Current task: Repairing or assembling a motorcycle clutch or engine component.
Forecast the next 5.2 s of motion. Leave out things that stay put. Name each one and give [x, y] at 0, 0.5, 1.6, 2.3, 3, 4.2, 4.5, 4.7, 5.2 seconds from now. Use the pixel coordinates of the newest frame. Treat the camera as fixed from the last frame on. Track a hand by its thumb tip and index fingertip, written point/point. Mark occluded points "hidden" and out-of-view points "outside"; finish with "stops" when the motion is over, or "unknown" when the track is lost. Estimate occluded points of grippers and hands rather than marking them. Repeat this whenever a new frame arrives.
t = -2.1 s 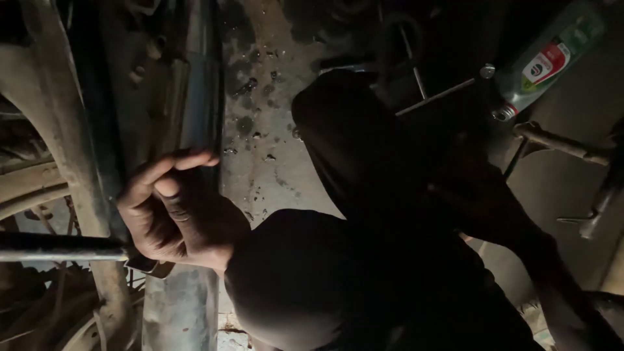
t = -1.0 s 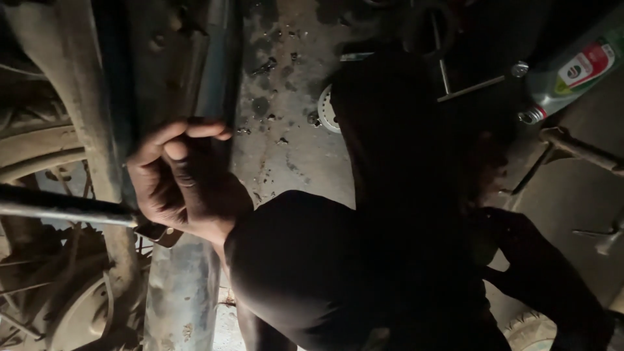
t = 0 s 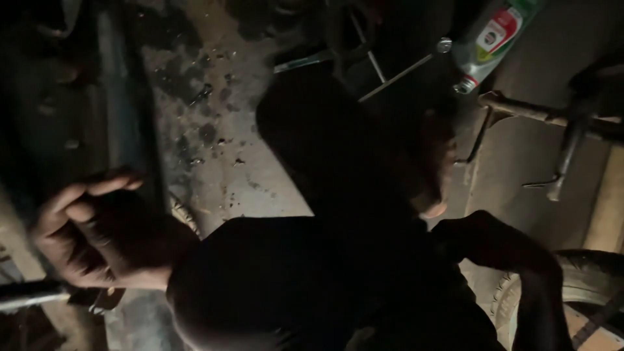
left hand: [66, 205]/[80, 196] [59, 223]/[76, 201] [54, 232]/[75, 188] [61, 211]/[84, 191] [73, 203]/[83, 189] [73, 216]/[87, 196] stops
right hand: [490, 227]/[479, 229] [453, 253]/[445, 250] [442, 233]/[435, 227] [463, 185]/[484, 180] [440, 189]/[464, 206] [440, 267]/[420, 274] [448, 249]/[430, 271] [463, 219]/[457, 237] [454, 186]/[443, 201]

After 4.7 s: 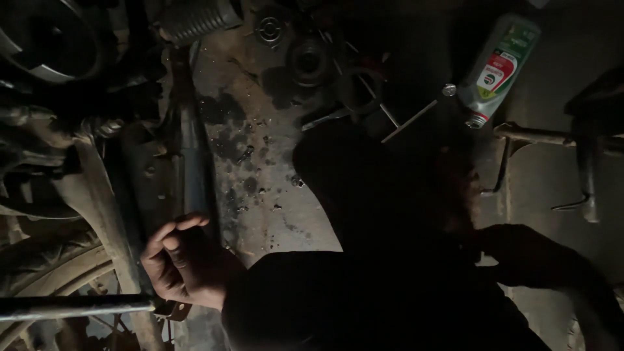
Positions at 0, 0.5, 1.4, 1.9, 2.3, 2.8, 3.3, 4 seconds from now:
left hand: [165, 243]/[168, 230] [166, 240]/[171, 227] [166, 238]/[169, 227] [168, 236]/[178, 226] [185, 326]/[191, 309] [330, 176]/[310, 156] [343, 182]/[297, 161] [333, 176]/[292, 162]
right hand: [490, 246]/[485, 264] [475, 214]/[462, 229] [483, 172]/[502, 159] [390, 121]/[394, 94] [344, 114]/[347, 97] [379, 87]/[383, 81] [370, 76]/[372, 74] [348, 131]/[343, 80]

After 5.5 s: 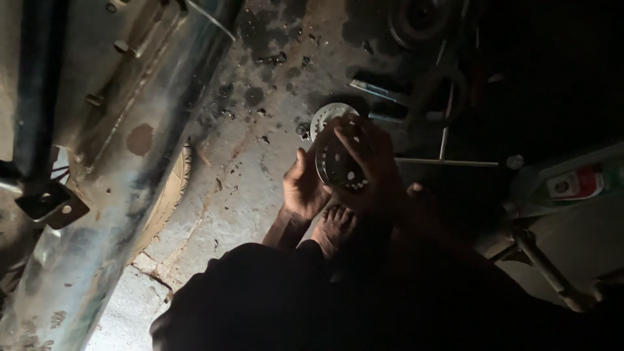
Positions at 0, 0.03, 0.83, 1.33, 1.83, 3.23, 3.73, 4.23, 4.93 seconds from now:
toothed silver clutch hub: [341, 159] [341, 161] [366, 161] [355, 180] [334, 178] [335, 165] [328, 167] [323, 166] [333, 164]
dark tabbed friction plate: [339, 158] [339, 160] [362, 161] [354, 180] [337, 177] [337, 164] [331, 167] [325, 165] hidden
inner-toothed steel clutch ring: [439, 96] [439, 96] [439, 96] hidden hidden hidden hidden [371, 158] [333, 163]
left hand: [298, 156]/[333, 127] [296, 152]/[333, 127] [351, 168]/[361, 140] [321, 176]/[342, 144] [315, 163]/[337, 153] [297, 152]/[320, 140] [300, 153]/[316, 142] [300, 159]/[311, 135] [271, 150]/[324, 137]
right hand: [326, 190]/[342, 132] [326, 190]/[343, 133] [352, 164]/[368, 119] [402, 117]/[449, 74] [463, 69]/[476, 48] [418, 128]/[449, 77] [414, 134]/[447, 72] [359, 190]/[359, 128] [326, 199]/[330, 142]

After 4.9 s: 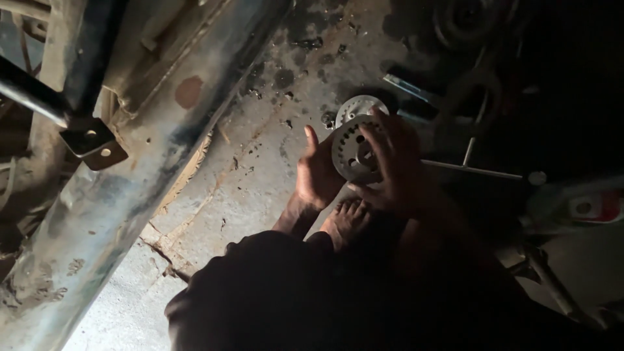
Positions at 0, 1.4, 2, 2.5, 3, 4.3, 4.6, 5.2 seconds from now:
toothed silver clutch hub: [362, 151] [367, 160] [362, 151] [352, 143] [329, 140] [351, 148] [358, 156] [358, 158]
inner-toothed steel clutch ring: [362, 150] [366, 160] [362, 150] [352, 143] [329, 140] hidden hidden hidden
left hand: [301, 129]/[353, 125] [326, 133]/[358, 133] [325, 134]/[351, 126] [317, 130]/[337, 118] [296, 135]/[313, 123] [295, 133]/[336, 127] [303, 134]/[346, 130] [317, 135]/[349, 133]
right hand: [351, 184]/[367, 126] [373, 200]/[351, 125] [354, 189]/[356, 120] [448, 118]/[502, 72] [488, 63]/[522, 38] [369, 196]/[364, 183] [352, 186]/[362, 125] [353, 190]/[366, 125]

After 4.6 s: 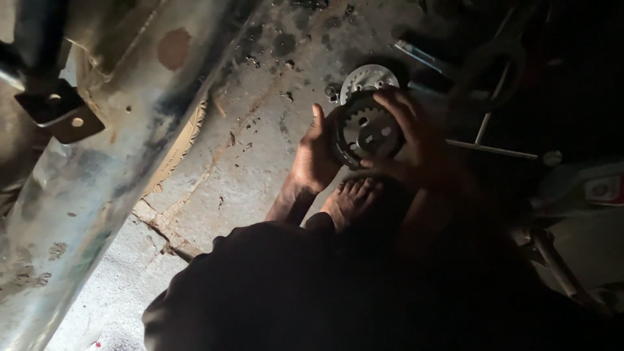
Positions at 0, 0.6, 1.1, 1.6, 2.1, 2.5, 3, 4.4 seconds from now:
toothed silver clutch hub: [371, 131] [370, 133] [381, 132] [373, 131] [370, 133] [367, 122] [361, 119] [373, 133]
dark tabbed friction plate: [370, 129] [367, 131] [382, 131] [375, 130] [372, 132] [368, 122] hidden hidden
inner-toothed steel clutch ring: hidden hidden hidden hidden [512, 73] [422, 125] [361, 118] [373, 131]
left hand: [310, 105]/[357, 101] [325, 106]/[360, 105] [333, 131]/[366, 90] [331, 114]/[361, 92] [319, 108]/[356, 92] [302, 101]/[354, 84] [302, 99]/[345, 88] [341, 114]/[365, 101]
right hand: [363, 164]/[378, 95] [363, 169]/[383, 95] [425, 119]/[469, 53] [517, 59]/[533, 45] [555, 65]/[565, 51] [398, 131]/[400, 117] [361, 176]/[372, 105] [360, 163]/[375, 101]

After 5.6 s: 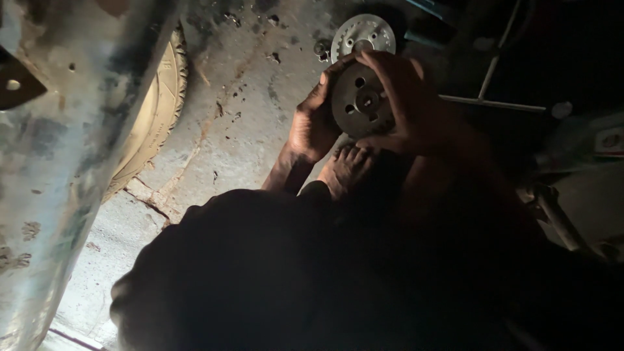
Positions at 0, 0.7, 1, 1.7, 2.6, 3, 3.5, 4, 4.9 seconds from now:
toothed silver clutch hub: [365, 100] [361, 100] [359, 101] [359, 98] [357, 95] [360, 98] [362, 97] [357, 91] [356, 93]
inner-toothed steel clutch ring: hidden hidden hidden hidden hidden hidden hidden [504, 9] [355, 93]
left hand: [320, 75]/[353, 61] [317, 76]/[352, 57] [320, 76]/[344, 59] [322, 72]/[348, 59] [290, 64]/[343, 50] [312, 69]/[349, 60] [325, 73]/[352, 56] [312, 75]/[337, 51] [312, 69]/[344, 52]
right hand: [360, 148]/[365, 56] [407, 99]/[443, 20] [551, 14]/outside [513, 20]/outside [358, 142]/[361, 123] [352, 136]/[365, 61] [352, 144]/[373, 55] [451, 34]/outside [382, 82]/[388, 68]

